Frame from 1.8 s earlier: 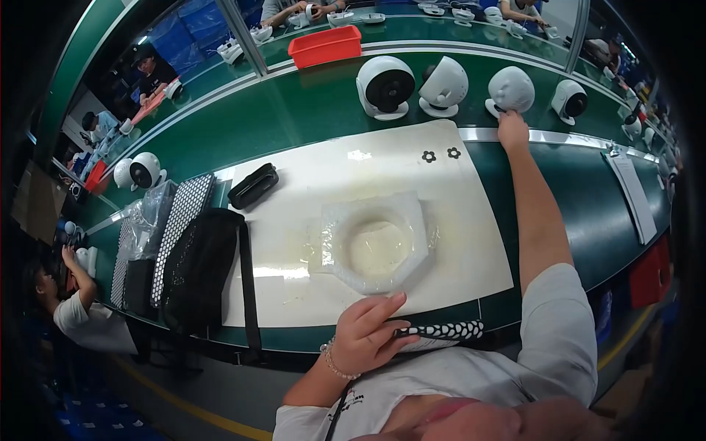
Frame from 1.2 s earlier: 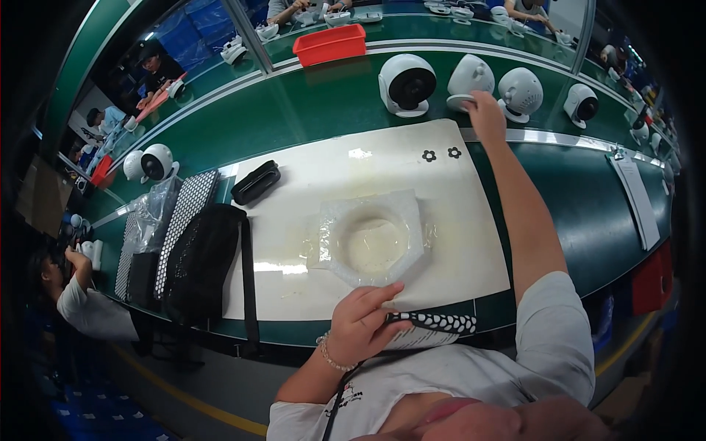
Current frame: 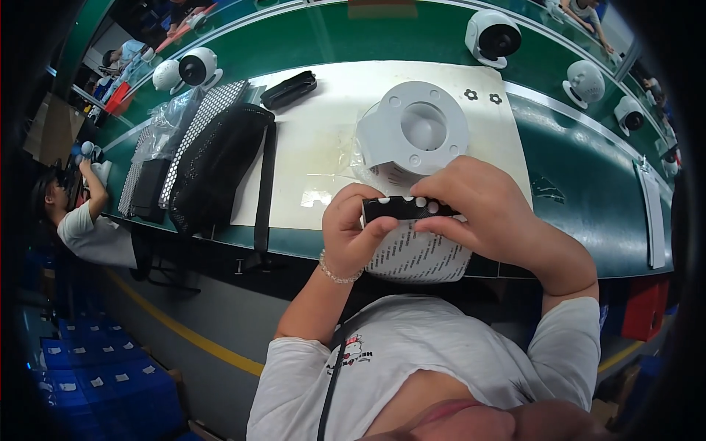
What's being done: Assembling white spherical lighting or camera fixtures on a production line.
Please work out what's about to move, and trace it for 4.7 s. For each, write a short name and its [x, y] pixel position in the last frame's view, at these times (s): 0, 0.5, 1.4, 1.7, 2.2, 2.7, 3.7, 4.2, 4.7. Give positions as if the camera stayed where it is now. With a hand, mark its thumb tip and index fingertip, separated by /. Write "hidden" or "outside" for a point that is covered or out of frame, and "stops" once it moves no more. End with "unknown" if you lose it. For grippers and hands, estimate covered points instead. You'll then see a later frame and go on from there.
black adhesive foot pad sheet: [417, 237] [416, 237] [421, 245] [419, 259] [437, 246] [437, 244] [434, 243] [431, 237] [423, 242]
left hand: [399, 219]/[384, 208] [401, 230]/[390, 221] [413, 238]/[392, 230] [422, 247]/[401, 235] [419, 241]/[382, 231] [421, 241]/[382, 234] [423, 230]/[385, 228] [422, 220]/[385, 221] [413, 228]/[388, 227]
right hand: [432, 226]/[425, 191] [431, 221]/[422, 200] [434, 224]/[422, 190] [426, 227]/[404, 209] [447, 94]/[458, 34] [449, 106]/[453, 41] [438, 150]/[440, 136] [432, 162]/[431, 160] [430, 217]/[420, 199]

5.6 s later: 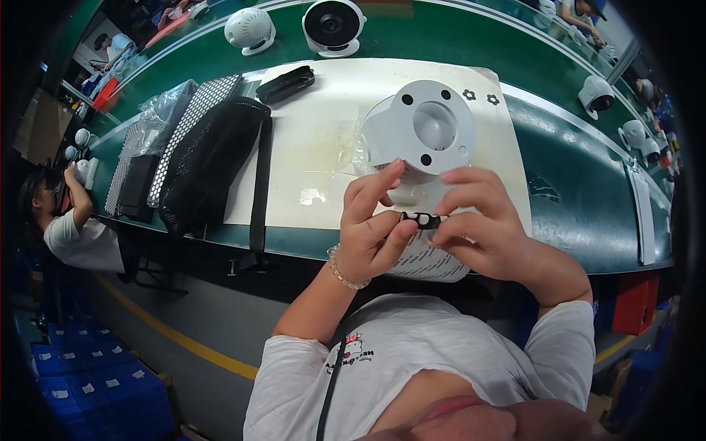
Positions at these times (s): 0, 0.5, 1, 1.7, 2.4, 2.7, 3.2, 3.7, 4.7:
white spherical fixture: [419, 132] [422, 134] [460, 129] [550, 70] [578, 83] stops
white spherical fixture: [249, 30] [249, 30] [249, 30] [249, 30] [249, 30] [249, 30] [249, 30] [249, 30] [390, 7]
black adhesive foot pad sheet: [426, 245] [446, 238] [450, 245] [447, 254] [415, 298] [375, 276] [333, 217] [384, 253] [371, 234]
left hand: [418, 227]/[398, 227] [419, 210]/[406, 213] [416, 212]/[404, 210] [415, 239]/[384, 241] [337, 398]/[356, 294] [359, 300]/[334, 206] [299, 197]/[288, 179] [375, 243]/[337, 169] [337, 238]/[336, 224]
right hand: [447, 236]/[444, 230] [471, 164]/[468, 152] [463, 161]/[448, 153] [521, 91]/[521, 84] [409, 315]/[410, 294] [429, 288]/[433, 294] [414, 189]/[407, 121] [420, 235]/[397, 214] [372, 46]/[378, 30]

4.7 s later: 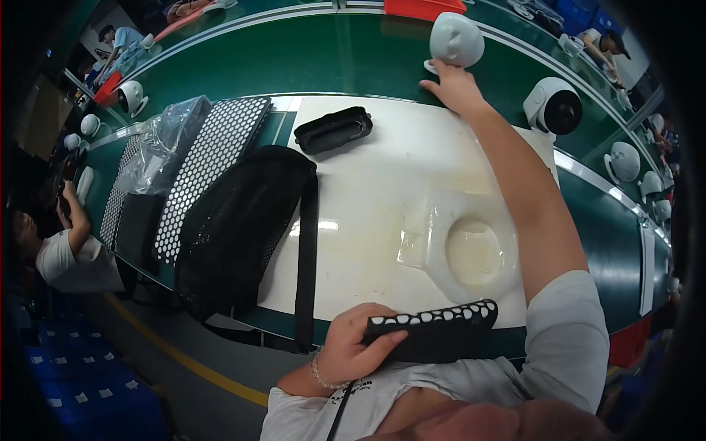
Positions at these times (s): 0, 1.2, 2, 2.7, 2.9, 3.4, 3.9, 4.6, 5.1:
white spherical fixture: [456, 42] [568, 297] [568, 297] [568, 297] [568, 297] [568, 297] [568, 297] [538, 277] [533, 288]
black adhesive foot pad sheet: [432, 333] [481, 372] [474, 364] [476, 360] [475, 351] [487, 371] [467, 341] [474, 334] [477, 337]
left hand: [396, 333]/[395, 318] [427, 350]/[418, 335] [419, 345]/[418, 334] [419, 337]/[413, 317] [416, 325]/[411, 306] [445, 344]/[449, 332] [441, 320]/[443, 303] [452, 320]/[454, 313] [458, 321]/[460, 313]
right hand: [425, 83]/[432, 64] [542, 352]/[550, 318] [549, 302]/[558, 301] [540, 312]/[559, 302] [541, 301]/[555, 311] [531, 335]/[577, 328] [569, 243]/[614, 159] [550, 202]/[571, 138] [537, 227]/[556, 170]

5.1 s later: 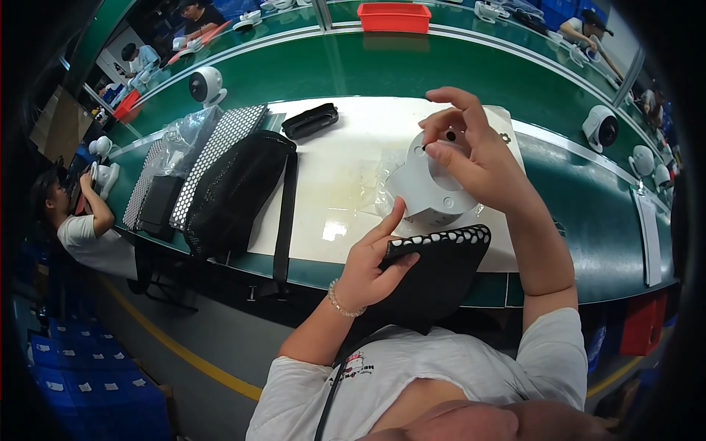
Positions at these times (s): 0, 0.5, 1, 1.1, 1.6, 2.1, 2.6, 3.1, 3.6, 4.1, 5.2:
white spherical fixture: [431, 180] [423, 185] [420, 189] [420, 188] [423, 189] [435, 181] [439, 179] [440, 179] [440, 179] [441, 179] [457, 165]
right hand: [441, 145]/[433, 94] [448, 153]/[421, 113] [456, 169]/[435, 143] [456, 170]/[437, 147] [465, 192]/[425, 170] [459, 218]/[457, 210] [460, 225]/[454, 210] [455, 250]/[457, 243] [478, 209]/[481, 187] [472, 218]/[479, 190] [494, 145]/[483, 154]

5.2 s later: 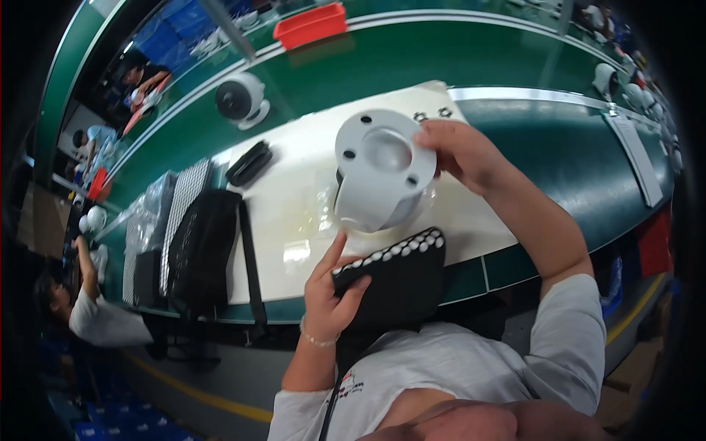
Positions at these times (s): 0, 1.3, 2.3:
white spherical fixture: [384, 169] [539, 54] [539, 54]
right hand: [417, 132]/[411, 145] [429, 103]/[429, 100] [438, 103]/[436, 101]

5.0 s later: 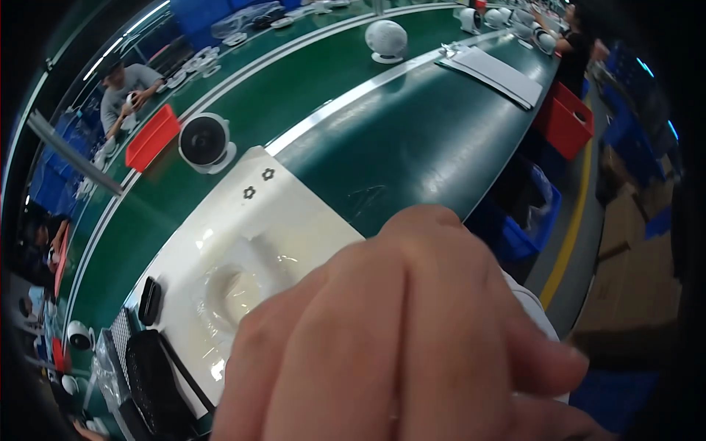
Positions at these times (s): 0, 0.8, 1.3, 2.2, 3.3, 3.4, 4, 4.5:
black adhesive foot pad sheet: hidden hidden [277, 365] [251, 335] [250, 337] [250, 338] stops
left hand: [254, 361]/[247, 348] [250, 363]/[239, 351] [238, 364]/[224, 351] [211, 309]/[209, 305] [214, 308]/[210, 299] [214, 308]/[210, 299] [216, 307]/[213, 302] [215, 308]/[213, 307]
right hand: outside outside [431, 387]/[414, 384] [466, 382]/[438, 382] [463, 397]/[436, 396] [465, 395]/[438, 395] [457, 393]/[431, 393] [449, 394]/[424, 393]

